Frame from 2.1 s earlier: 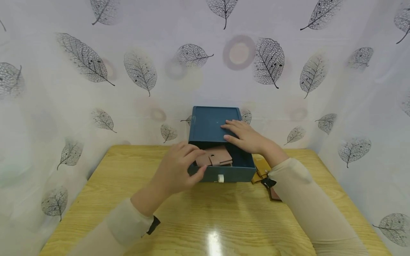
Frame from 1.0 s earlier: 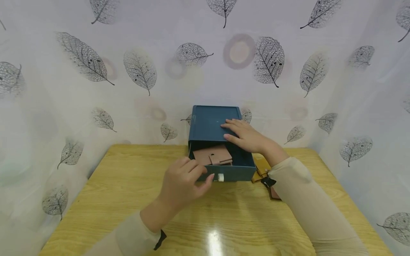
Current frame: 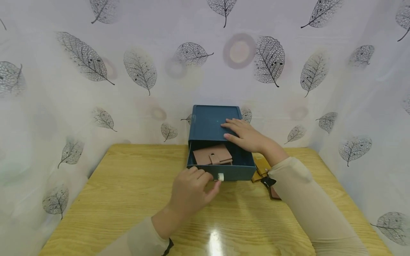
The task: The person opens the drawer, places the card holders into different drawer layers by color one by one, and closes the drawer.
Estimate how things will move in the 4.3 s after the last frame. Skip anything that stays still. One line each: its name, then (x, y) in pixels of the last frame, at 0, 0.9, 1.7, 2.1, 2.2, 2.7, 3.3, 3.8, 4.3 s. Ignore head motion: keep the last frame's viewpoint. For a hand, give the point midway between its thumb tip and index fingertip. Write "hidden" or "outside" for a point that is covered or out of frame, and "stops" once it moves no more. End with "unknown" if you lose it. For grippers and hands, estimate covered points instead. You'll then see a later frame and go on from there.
blue top drawer: (222, 167) (221, 167) (221, 162) (221, 159) (221, 159) (221, 156) (220, 153) (220, 152) (220, 149)
left hand: (215, 183) (218, 182) (219, 174) (219, 171) (219, 170) (219, 167) (218, 163) (218, 160) (218, 156)

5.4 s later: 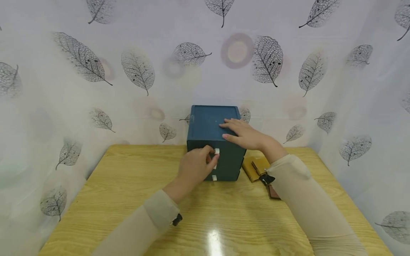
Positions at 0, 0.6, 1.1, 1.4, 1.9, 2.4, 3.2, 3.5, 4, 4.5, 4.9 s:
left hand: (215, 156) (207, 146) (203, 131) (206, 126) (210, 126) (211, 130) (211, 132) unknown

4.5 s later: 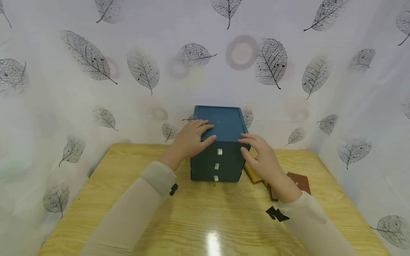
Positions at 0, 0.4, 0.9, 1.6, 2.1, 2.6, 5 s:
right hand: (239, 145) (240, 152) (232, 166) (221, 171) (216, 170) (216, 170) (218, 187)

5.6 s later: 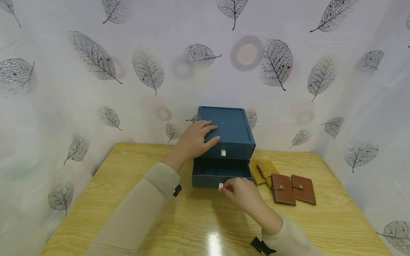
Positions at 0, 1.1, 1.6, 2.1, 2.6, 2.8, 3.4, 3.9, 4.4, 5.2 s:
right hand: (221, 193) (221, 202) (221, 202) (229, 203) (252, 200) (262, 197) (276, 188) (280, 179) (280, 176) (277, 179)

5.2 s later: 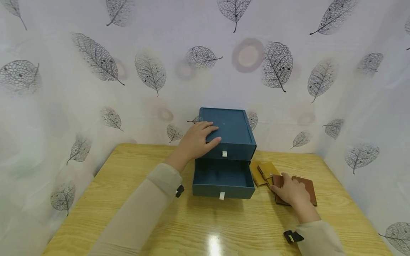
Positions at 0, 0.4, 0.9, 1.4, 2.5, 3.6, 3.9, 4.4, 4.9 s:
brown leather card holder: (280, 190) (281, 191) (281, 191) (281, 191) (284, 180) (282, 161) (277, 160) hidden (250, 163)
right hand: (278, 180) (277, 181) (278, 182) (277, 183) (282, 173) (283, 156) (278, 155) (268, 156) (252, 160)

